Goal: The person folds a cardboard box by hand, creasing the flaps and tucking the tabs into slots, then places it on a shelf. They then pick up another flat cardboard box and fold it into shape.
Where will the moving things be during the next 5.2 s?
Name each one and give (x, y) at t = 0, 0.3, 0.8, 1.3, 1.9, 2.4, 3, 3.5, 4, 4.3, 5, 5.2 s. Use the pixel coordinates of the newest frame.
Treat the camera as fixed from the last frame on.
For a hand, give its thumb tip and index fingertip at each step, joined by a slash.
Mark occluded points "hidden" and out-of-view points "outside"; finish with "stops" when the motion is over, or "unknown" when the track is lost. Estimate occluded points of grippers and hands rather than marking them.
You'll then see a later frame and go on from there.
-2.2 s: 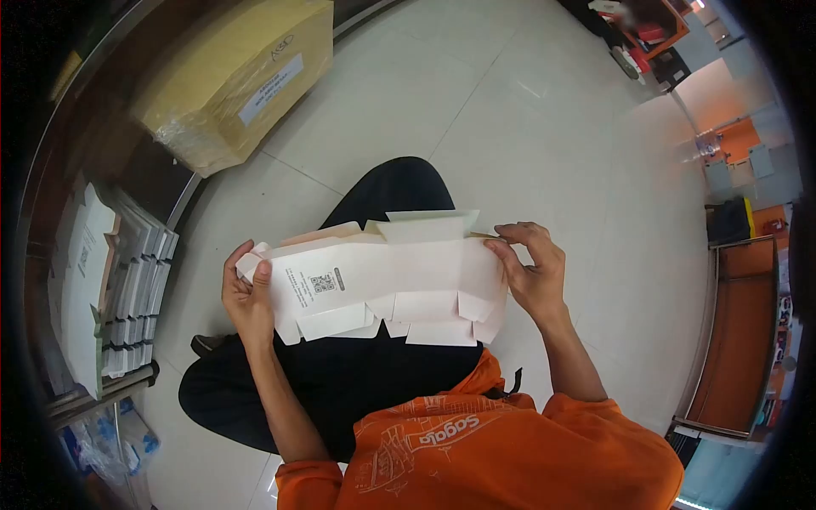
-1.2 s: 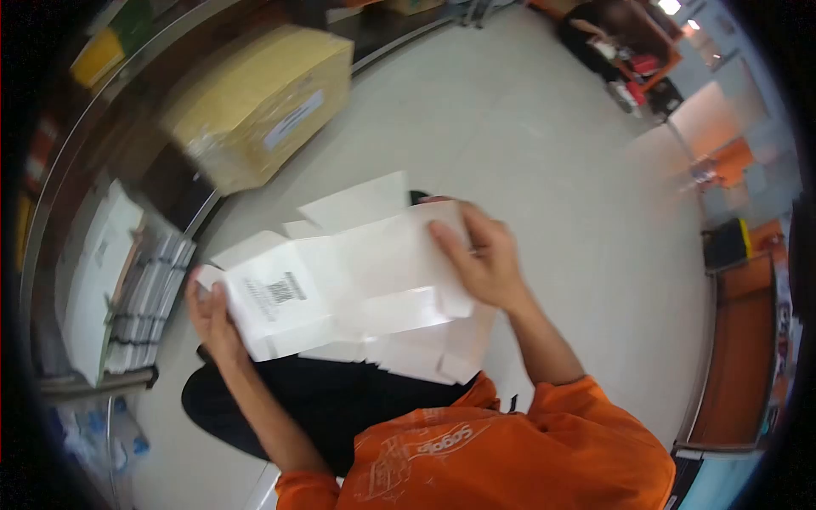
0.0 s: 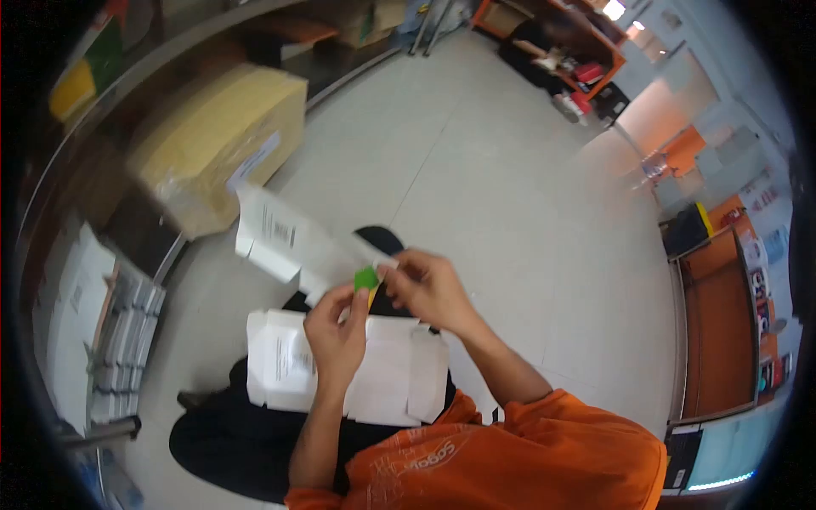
printed cardboard food box: (312, 252) (284, 222) (291, 229) (294, 227) (303, 225) (251, 297) (297, 311) (300, 311) (313, 328) (342, 340) (336, 341) (279, 294)
left hand: (362, 289)/(361, 281) (320, 277)/(330, 273) (354, 284)/(358, 268) (350, 285)/(354, 268) (360, 292)/(364, 276) (309, 289)/(308, 281) (325, 291)/(325, 283) (325, 293)/(327, 285) (332, 308)/(335, 300) (356, 317)/(359, 311) (336, 312)/(322, 276) (305, 293)/(286, 264)
right hand: (383, 268)/(386, 273) (350, 274)/(351, 268) (373, 274)/(376, 266) (361, 282)/(364, 276) (354, 280)/(349, 268) (342, 301)/(326, 289) (337, 280)/(336, 274) (339, 288)/(334, 279) (357, 299)/(358, 295) (384, 310)/(389, 286) (343, 297)/(353, 266) (326, 320)/(326, 288)

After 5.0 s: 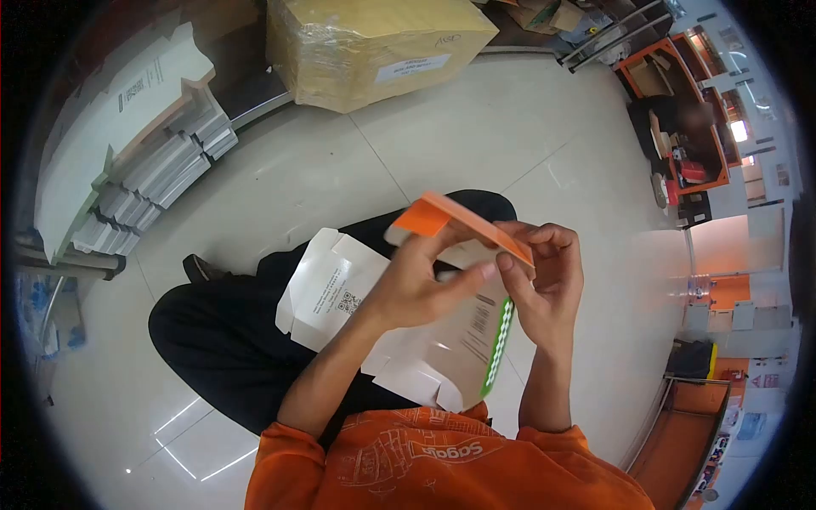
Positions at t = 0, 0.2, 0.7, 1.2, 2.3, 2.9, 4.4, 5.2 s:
printed cardboard food box: (465, 300) (432, 215) (432, 228) (453, 264) (443, 222) (439, 239) (447, 253) (444, 255)
left hand: (489, 270)/(490, 225) (477, 234)/(461, 189) (472, 230)/(464, 202) (480, 241)/(478, 236) (466, 233)/(470, 206) (465, 240)/(473, 219) (472, 238)/(473, 224) (465, 237)/(470, 226)
right hand: (498, 258)/(528, 234) (465, 271)/(492, 240) (464, 253)/(471, 240) (502, 259)/(501, 259) (474, 234)/(482, 228) (479, 243)/(483, 237) (482, 238)/(491, 228) (486, 244)/(497, 240)

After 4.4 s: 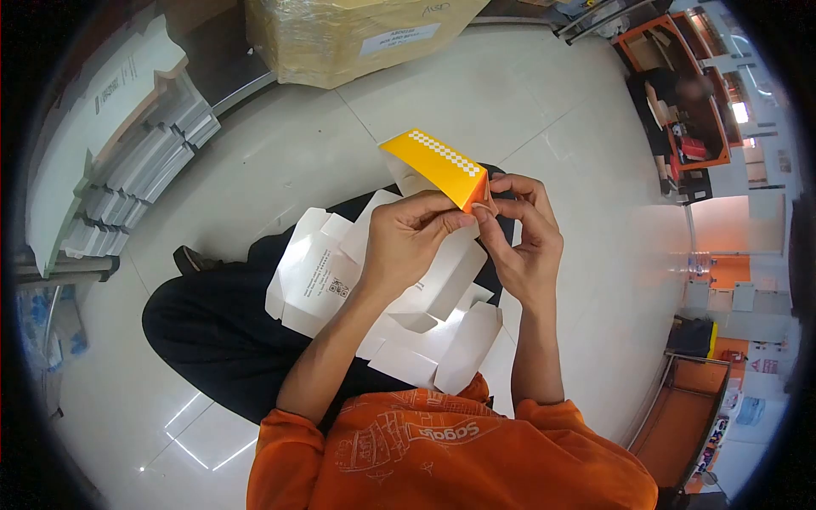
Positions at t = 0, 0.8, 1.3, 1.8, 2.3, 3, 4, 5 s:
printed cardboard food box: (440, 229) (436, 232) (439, 242) (446, 232) (430, 210) (408, 214) (457, 184) (423, 169)
left hand: (467, 213)/(466, 198) (459, 212)/(464, 200) (454, 215)/(461, 208) (455, 206)/(459, 187) (432, 176)/(428, 164) (456, 219)/(462, 189) (492, 242)/(491, 231) (468, 223)/(467, 209)
right hand: (477, 213)/(486, 202) (481, 219)/(493, 215) (478, 229)/(491, 224) (471, 225)/(482, 218) (481, 228)/(504, 189) (490, 204)/(478, 198) (528, 196)/(523, 181) (484, 234)/(491, 203)

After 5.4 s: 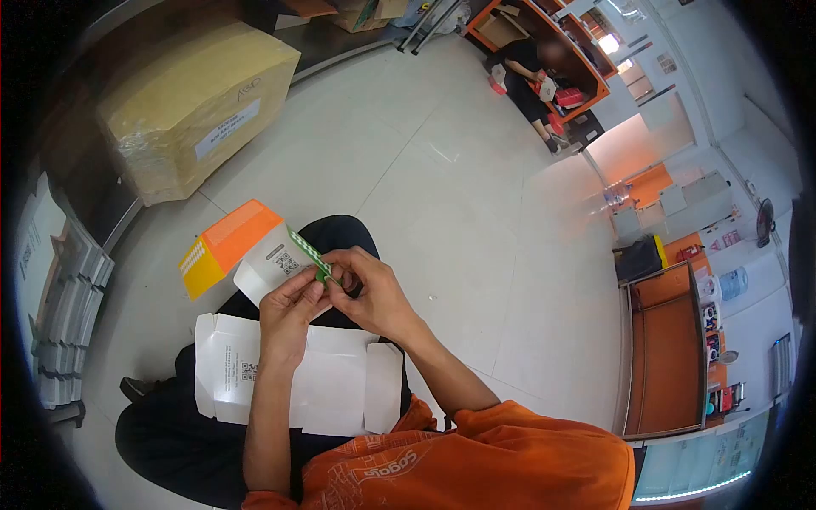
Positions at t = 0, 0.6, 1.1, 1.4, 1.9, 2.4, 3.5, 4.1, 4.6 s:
printed cardboard food box: (258, 252) (258, 253) (242, 261) (236, 265) (247, 261) (248, 258) (232, 258) (234, 254) (239, 252)
left hand: (319, 279)/(321, 264) (319, 284)/(322, 269) (307, 280)/(309, 264) (307, 282)/(307, 268) (309, 285)/(309, 272) (308, 286)/(309, 272) (302, 279)/(301, 263) stops
right hand: (331, 284)/(326, 256) (328, 284)/(328, 261) (320, 278)/(325, 275) (315, 283)/(325, 278) (319, 286)/(329, 281) (316, 283)/(316, 270) (314, 283)/(317, 270) (312, 287)/(318, 279) (308, 286)/(313, 276)

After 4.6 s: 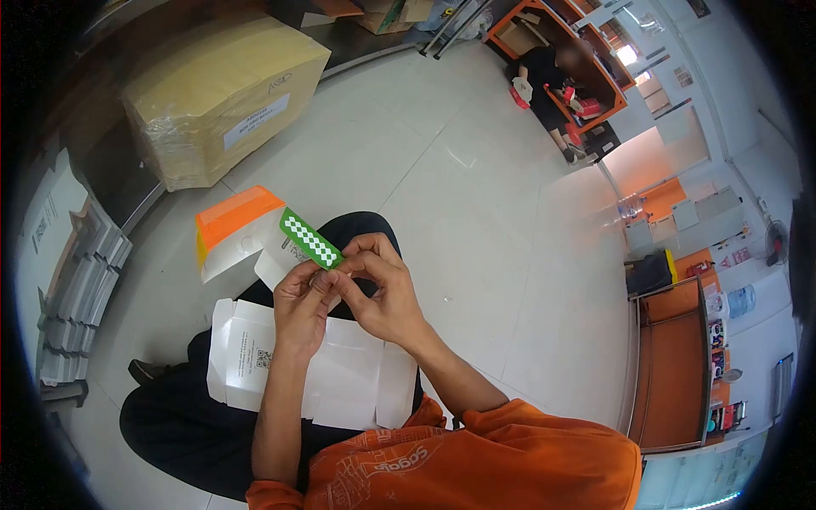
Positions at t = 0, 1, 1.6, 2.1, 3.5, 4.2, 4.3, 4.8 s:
printed cardboard food box: (268, 240) (335, 231) (289, 259) (291, 298) (309, 281) (309, 285) (310, 287) (289, 289)
left hand: (326, 271)/(327, 258) (332, 311)/(329, 298) (346, 283)/(342, 273) (277, 276)/(271, 266) (319, 278)/(318, 258) (306, 279)/(307, 272) (303, 287)/(307, 281) (300, 277)/(305, 263)
right hand: (336, 276)/(341, 267) (400, 214)/(405, 198) (365, 241)/(361, 190) (312, 283)/(310, 263) (337, 268)/(343, 253) (337, 299)/(335, 285) (341, 302)/(337, 287) (319, 289)/(322, 277)

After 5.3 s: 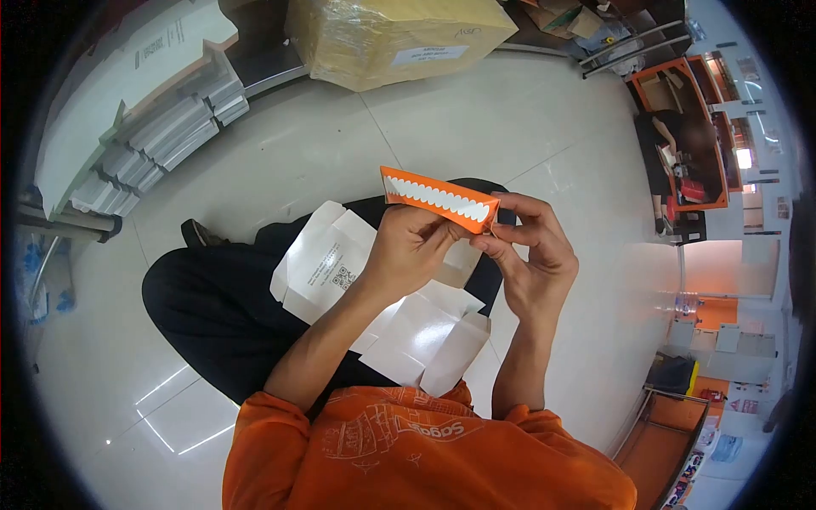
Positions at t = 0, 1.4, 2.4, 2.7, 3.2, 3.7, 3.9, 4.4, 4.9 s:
printed cardboard food box: (446, 223) (444, 217) (440, 265) (449, 272) (440, 286) (450, 287) (465, 276) (438, 256) (322, 192)
left hand: (466, 218)/(475, 208) (461, 200)/(471, 180) (424, 179)/(433, 149) (443, 184)/(438, 170) (437, 184)/(435, 216) (416, 163)/(436, 190) (428, 182)/(433, 207) (418, 170)/(430, 184) (257, 123)/(269, 142)
right hand: (475, 235)/(493, 228) (472, 218)/(480, 203) (480, 202)/(486, 180) (491, 193)/(486, 202) (498, 197)/(481, 231) (492, 207)/(481, 229) (520, 198)/(500, 223) (481, 205)/(451, 219) (380, 313)/(379, 226)

